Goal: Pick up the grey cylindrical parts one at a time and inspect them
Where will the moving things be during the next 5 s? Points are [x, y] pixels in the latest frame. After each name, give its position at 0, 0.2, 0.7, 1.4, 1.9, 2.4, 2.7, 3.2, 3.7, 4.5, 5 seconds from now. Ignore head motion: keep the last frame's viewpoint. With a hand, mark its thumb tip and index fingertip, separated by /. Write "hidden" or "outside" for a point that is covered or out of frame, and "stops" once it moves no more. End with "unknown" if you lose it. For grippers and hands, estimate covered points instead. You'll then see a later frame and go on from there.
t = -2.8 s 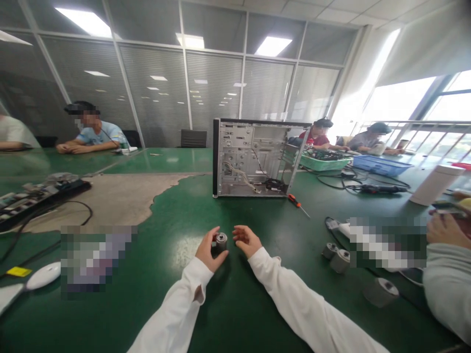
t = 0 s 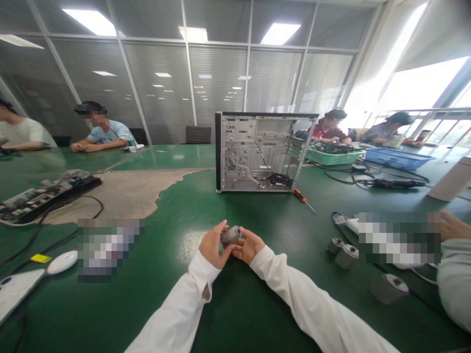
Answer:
grey metal cylinder: [231, 235] [232, 235] [242, 232] [234, 237] [227, 235] [221, 233] [223, 237] [222, 236] [218, 233] [219, 234] [222, 237]
left hand: [234, 246]/[228, 224] [234, 249]/[228, 224] [234, 248]/[228, 224] [233, 248]/[233, 230] [229, 240]/[224, 226] [224, 236]/[217, 225] [226, 244]/[220, 226] [227, 245]/[221, 225] [222, 242]/[218, 224] [213, 245]/[215, 224] [213, 244]/[217, 225]
right hand: [239, 229]/[233, 231] [243, 226]/[232, 231] [250, 224]/[235, 224] [243, 231]/[234, 225] [241, 229]/[232, 230] [239, 232]/[236, 228] [236, 236]/[234, 230] [225, 232]/[222, 230] [241, 231]/[239, 231] [249, 238]/[242, 232] [239, 242]/[232, 228]

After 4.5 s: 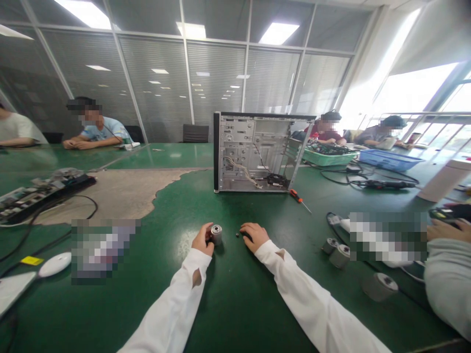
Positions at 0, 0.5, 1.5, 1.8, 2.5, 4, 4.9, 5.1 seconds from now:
grey metal cylinder: [216, 234] [219, 237] [294, 276] [343, 260] [348, 271] stops
grey metal cylinder: [380, 286] [380, 286] [380, 286] [380, 286] [380, 286] [378, 285] [225, 234] [224, 234]
left hand: [210, 246]/[213, 225] [210, 245]/[215, 226] [216, 240]/[216, 224] [217, 241]/[216, 224] [216, 240]/[216, 224] [217, 240]/[217, 224] [214, 243]/[216, 225] [222, 243]/[221, 223]
right hand: [246, 238]/[240, 233] [236, 243]/[230, 229] [298, 283]/[290, 263] [347, 276]/[342, 255] [243, 241]/[235, 242] [376, 277]/[375, 260] [235, 250]/[238, 223] [237, 243]/[237, 221]

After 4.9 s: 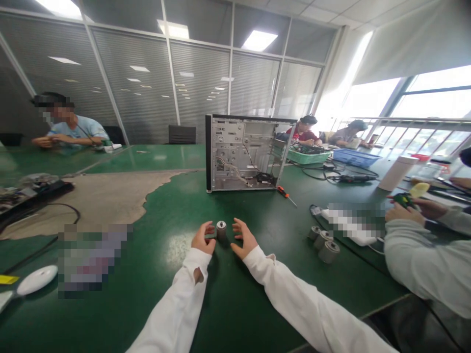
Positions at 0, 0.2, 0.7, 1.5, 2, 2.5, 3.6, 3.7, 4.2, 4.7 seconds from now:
grey metal cylinder: [222, 231] [221, 231] [216, 230] [221, 231] [218, 228] [216, 228] [211, 226] [214, 226] [222, 232] [222, 233]
left hand: [212, 241]/[213, 223] [219, 240]/[218, 221] [219, 232]/[210, 219] [217, 231]/[218, 227] [211, 227]/[223, 229] [208, 224]/[223, 227] [204, 223]/[213, 219] [209, 224]/[214, 220] [228, 243]/[217, 220] [222, 240]/[227, 221]
right hand: [232, 246]/[234, 220] [234, 239]/[232, 218] [232, 231]/[230, 216] [223, 239]/[224, 220] [222, 237]/[223, 221] [227, 229]/[227, 218] [228, 225]/[225, 222] [228, 225]/[225, 222] [228, 226]/[223, 225] [223, 240]/[222, 224]

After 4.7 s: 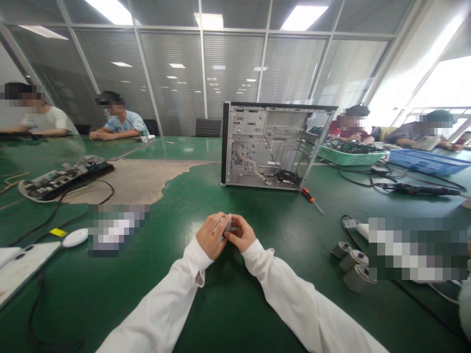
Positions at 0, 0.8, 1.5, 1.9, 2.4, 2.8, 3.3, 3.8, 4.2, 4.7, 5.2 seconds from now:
grey metal cylinder: [226, 227] [223, 228] [225, 221] [227, 220] [221, 221] [222, 229] [223, 229] [221, 228] [221, 227] [221, 229] [232, 237]
small dark metal insert: hidden hidden hidden hidden hidden hidden [226, 224] [236, 219] [244, 226] stops
left hand: [224, 235]/[231, 217] [225, 230]/[218, 215] [220, 231]/[229, 219] [222, 233]/[232, 229] [228, 234]/[215, 212] [226, 229]/[222, 223] [227, 238]/[224, 224] [223, 236]/[221, 223] [221, 236]/[219, 221] [215, 237]/[219, 220] [224, 241]/[228, 226]
right hand: [226, 235]/[227, 218] [231, 233]/[225, 221] [232, 228]/[229, 221] [229, 229]/[227, 225] [230, 232]/[227, 224] [226, 237]/[222, 222] [231, 229]/[226, 220] [238, 220]/[236, 219] [250, 228]/[244, 219] [258, 226]/[250, 218] [232, 246]/[226, 229]

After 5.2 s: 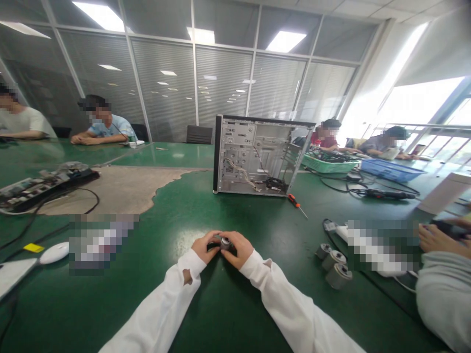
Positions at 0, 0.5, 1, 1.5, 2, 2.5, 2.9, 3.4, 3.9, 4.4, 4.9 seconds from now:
grey metal cylinder: [339, 276] [339, 276] [339, 276] [339, 276] [339, 276] [339, 276] [340, 275] [325, 281] [221, 237] [220, 236] [215, 231]
grey metal cylinder: [225, 244] [343, 317] [362, 292] stops
small dark metal insert: [236, 231] [236, 231] [236, 231] [232, 230] [353, 269] [367, 281] hidden hidden hidden hidden hidden
left hand: [217, 249]/[222, 234] [217, 241]/[220, 231] [216, 240]/[218, 231] [215, 239]/[217, 231] [215, 237]/[217, 230] [215, 238]/[217, 231] [214, 238]/[217, 231] [214, 238]/[216, 230] [211, 237]/[213, 227] [220, 244]/[223, 228] [219, 239]/[215, 222]
right hand: [226, 253]/[220, 237] [340, 324]/[339, 296] [361, 300]/[364, 281] [237, 236]/[231, 233] [353, 275]/[350, 267] [373, 284]/[371, 282] [336, 272]/[337, 260] [316, 276]/[315, 266] [220, 246]/[220, 224] [232, 243]/[228, 222] [233, 244]/[228, 223]

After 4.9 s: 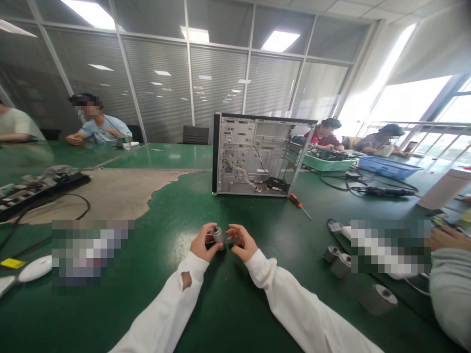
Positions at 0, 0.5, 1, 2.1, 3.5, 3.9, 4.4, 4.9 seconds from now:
grey metal cylinder: [217, 237] [222, 241] [220, 243] [229, 235] [212, 232] [211, 235] [218, 237] [220, 238]
left hand: [221, 245]/[216, 227] [220, 241]/[215, 229] [218, 237]/[217, 234] [219, 245]/[220, 238] [202, 228]/[214, 228] [204, 231]/[218, 231] [217, 241]/[207, 225] [222, 250]/[219, 225]
right hand: [236, 251]/[230, 228] [228, 257]/[228, 229] [225, 256]/[228, 230] [237, 234]/[234, 233] [232, 237]/[230, 234] stops

